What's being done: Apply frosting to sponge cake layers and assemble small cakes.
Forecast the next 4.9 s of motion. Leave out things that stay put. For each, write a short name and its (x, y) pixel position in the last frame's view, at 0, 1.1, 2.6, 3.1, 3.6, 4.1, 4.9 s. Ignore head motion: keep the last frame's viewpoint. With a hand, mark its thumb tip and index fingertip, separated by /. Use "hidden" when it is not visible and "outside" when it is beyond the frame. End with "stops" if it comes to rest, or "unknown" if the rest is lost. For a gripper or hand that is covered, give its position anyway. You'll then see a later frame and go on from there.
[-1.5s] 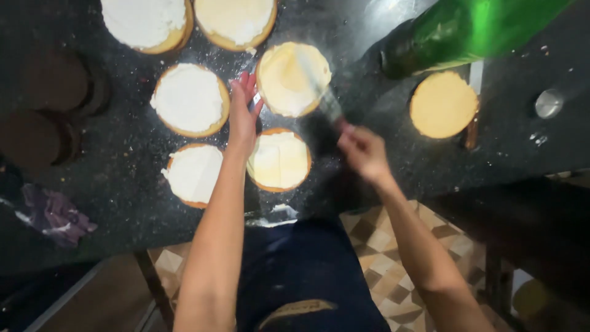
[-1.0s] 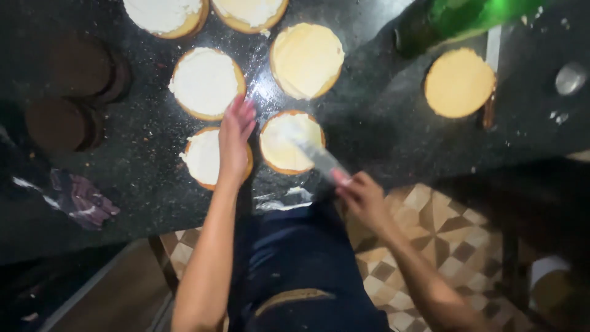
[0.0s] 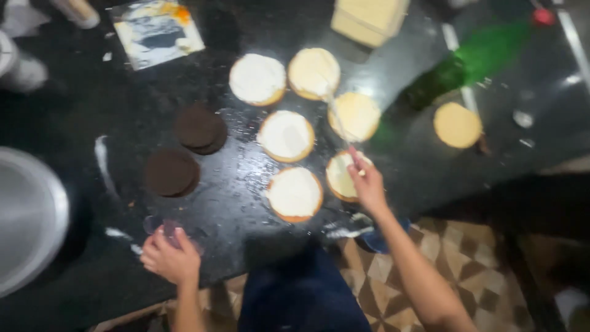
metal icing spatula: (346, 138) (183, 68) (331, 151) (312, 166) (304, 172) (306, 167) (326, 217)
right hand: (353, 169)/(354, 149) (193, 73)/(186, 66) (339, 174)/(340, 145) (322, 190)/(321, 173) (314, 187)/(314, 174) (317, 188)/(318, 181) (333, 244)/(331, 230)

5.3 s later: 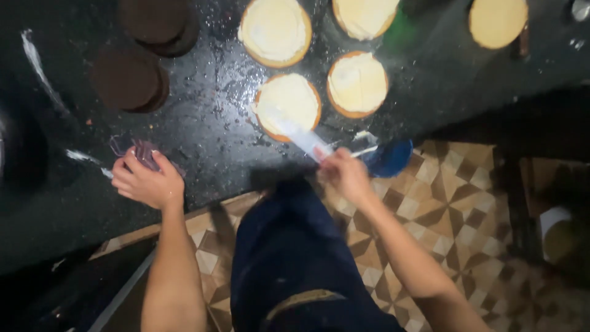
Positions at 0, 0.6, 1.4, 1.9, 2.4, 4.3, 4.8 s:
metal icing spatula: (312, 146) outside (275, 46) (292, 19) (279, 86) (324, 126) (339, 85)
purple cloth: (143, 154) (142, 155) (145, 154) hidden hidden hidden (168, 155)
right hand: (323, 166)/(320, 155) (271, 6)/outside (294, 87)/(287, 59) (292, 47)/(284, 21) (274, 93)/(264, 79) (317, 152)/(324, 129) (329, 130)/(340, 109)

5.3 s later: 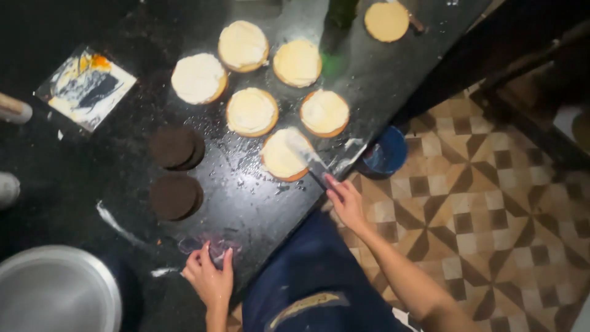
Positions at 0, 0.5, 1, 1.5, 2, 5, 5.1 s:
metal icing spatula: (316, 166) (354, 185) (376, 167) (418, 181) (219, 203) (262, 216) (262, 216)
purple cloth: (211, 251) (214, 252) (212, 247) (218, 251) (237, 216) hidden (266, 288)
left hand: (229, 251)/(207, 243) (229, 253)/(208, 244) (229, 253)/(208, 242) (217, 251)/(210, 248) (229, 226)/(224, 216) unknown
right hand: (328, 194)/(325, 178) (362, 209)/(362, 199) (385, 184)/(386, 170) (377, 187)/(374, 186) (251, 222)/(253, 220) (299, 42)/(293, 39) (309, 54)/(304, 54)

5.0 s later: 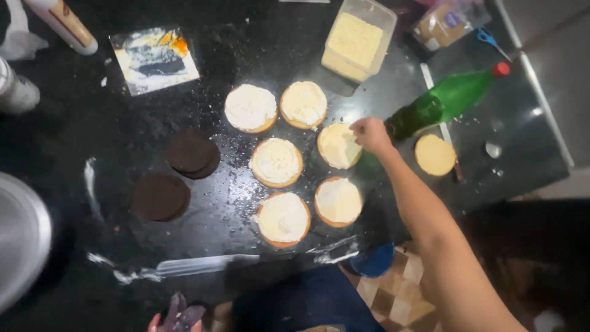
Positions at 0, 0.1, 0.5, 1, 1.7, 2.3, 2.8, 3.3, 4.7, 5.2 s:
purple cloth: hidden outside (244, 316) (189, 248) (191, 242) stops
frosted sponge layer: (277, 162) (277, 162) (277, 162) (277, 162) (280, 181) (284, 214) (282, 194) (282, 194) hidden hidden
white-frosted sponge layer: (251, 108) (251, 108) (251, 108) (251, 108) (251, 108) (251, 108) (251, 108) (255, 122) (289, 223) hidden
plain yellow sponge layer: hidden hidden hidden hidden hidden hidden hidden hidden (257, 123) (285, 219)
right hand: (357, 133)/(352, 127) (359, 148)/(354, 145) (327, 203)/(314, 198) (306, 182)/(300, 180) (298, 165)/(291, 167) (304, 213)/(298, 196) (280, 128)/(279, 106) (256, 101)/(263, 102) (253, 113)/(257, 103) (293, 207)/(283, 185)

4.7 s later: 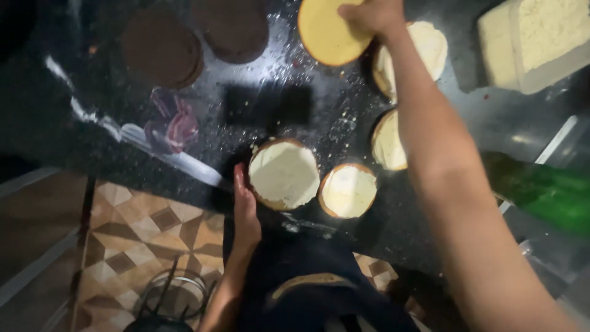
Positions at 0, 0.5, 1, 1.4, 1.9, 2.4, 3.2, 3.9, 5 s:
plain yellow sponge layer: (336, 30) (282, 171) stops
yellow-frosted sponge layer: (390, 140) (390, 140) (390, 140) (390, 140) (390, 140) (401, 132) (363, 196) (355, 189) (356, 183)
frosted sponge layer: (417, 55) (417, 55) (417, 55) (417, 55) (417, 55) (417, 55) (417, 55) (417, 55) (398, 69)
left hand: (247, 190)/(237, 167) (245, 179)/(238, 161) (254, 173)/(247, 163) (246, 166)/(255, 141) (337, 172)/(338, 150) (391, 107)/(378, 110) (338, 189)/(335, 173) (334, 202)/(319, 177) (364, 51)/(361, 53)
right hand: (341, 14)/(357, 3) (299, 175)/(308, 143) (298, 179)/(303, 151) (254, 199)/(256, 161) (399, 161)/(423, 149) (442, 127)/(420, 117) (397, 198)/(385, 176) (392, 196)/(387, 177) unknown

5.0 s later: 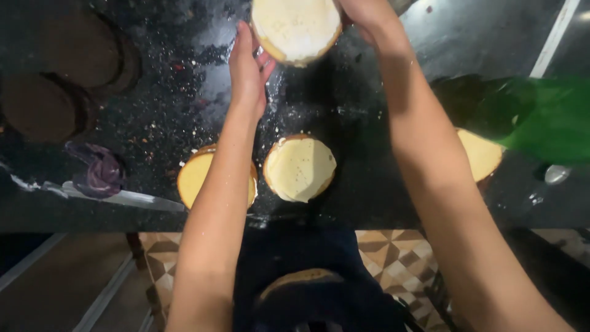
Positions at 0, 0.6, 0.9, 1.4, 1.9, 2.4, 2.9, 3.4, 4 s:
frosted sponge layer: (296, 28) (299, 176) stops
plain yellow sponge layer: hidden (295, 43) (295, 43) (295, 43) (287, 23) (294, 172) (301, 159) (298, 148) (298, 148)
left hand: (240, 27)/(254, 25) (271, 191)/(260, 169) (273, 199)/(259, 176) (270, 197)/(259, 175) (254, 225)/(261, 217) (265, 197)/(272, 193) (275, 202)/(276, 204) (233, 199)/(210, 171) (199, 185)/(182, 159)

